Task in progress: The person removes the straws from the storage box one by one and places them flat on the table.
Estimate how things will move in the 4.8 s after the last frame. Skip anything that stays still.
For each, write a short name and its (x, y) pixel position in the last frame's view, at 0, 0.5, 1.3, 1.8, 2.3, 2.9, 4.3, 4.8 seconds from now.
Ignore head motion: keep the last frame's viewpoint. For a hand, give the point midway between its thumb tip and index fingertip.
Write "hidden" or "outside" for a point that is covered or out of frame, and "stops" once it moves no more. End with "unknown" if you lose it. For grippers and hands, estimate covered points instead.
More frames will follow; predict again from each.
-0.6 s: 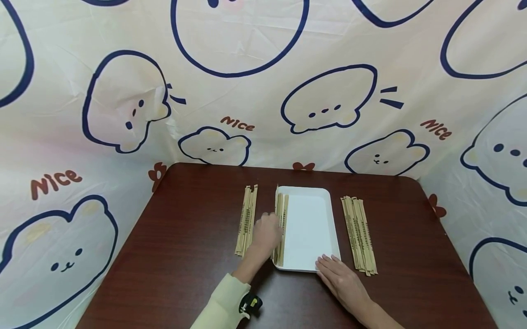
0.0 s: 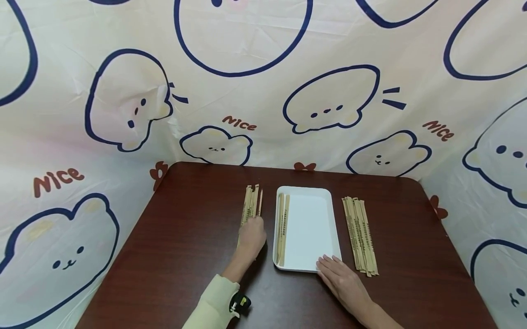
paper-wrapped straw: (258, 225) (245, 221) stops
left hand: (254, 229) (246, 227) (248, 225) (267, 222) (280, 231) (281, 231) (285, 233) (281, 227)

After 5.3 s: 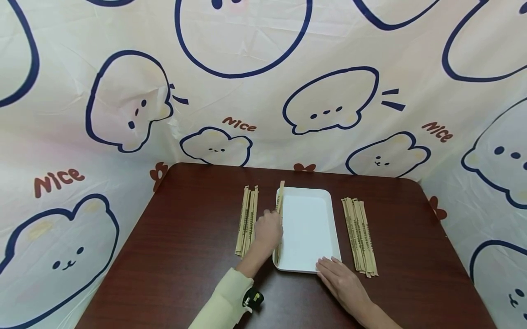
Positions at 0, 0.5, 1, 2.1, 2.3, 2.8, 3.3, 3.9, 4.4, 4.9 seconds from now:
paper-wrapped straw: (278, 218) (258, 220) (249, 221) stops
left hand: (270, 223) (253, 225) (247, 225) (257, 224) (263, 222) (277, 226) (282, 234) (282, 231) (284, 226) (281, 225)

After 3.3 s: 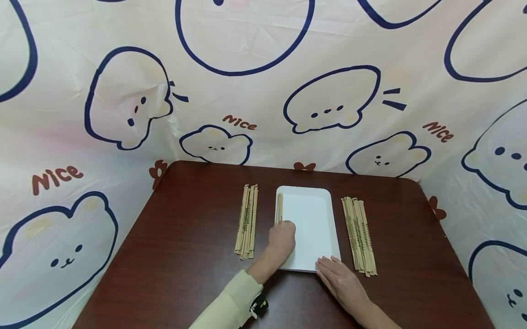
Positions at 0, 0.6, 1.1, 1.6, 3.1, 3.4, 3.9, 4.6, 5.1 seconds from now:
paper-wrapped straw: (280, 228) (280, 228) (282, 228) (286, 231) (282, 221) (272, 218) (256, 220) (248, 220) (247, 220)
left hand: (282, 233) (282, 230) (283, 225) (281, 224) (276, 222) (266, 219) (252, 221) (247, 220) (258, 216)

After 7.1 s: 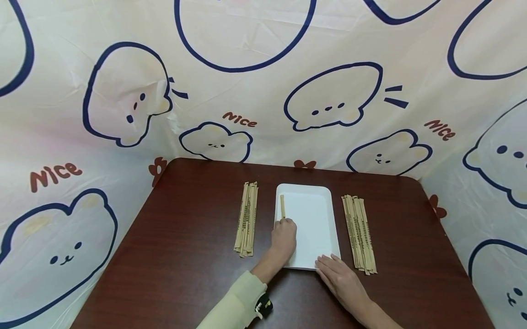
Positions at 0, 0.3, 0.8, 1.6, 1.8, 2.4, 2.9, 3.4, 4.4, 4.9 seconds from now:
paper-wrapped straw: (284, 228) (285, 229) (287, 229) (288, 229) (289, 226) (277, 220) (265, 219) (250, 218) (241, 217) (240, 217)
left hand: (283, 226) (283, 225) (283, 228) (285, 229) (284, 226) (273, 220) (261, 219) (249, 220) (242, 219) (241, 218)

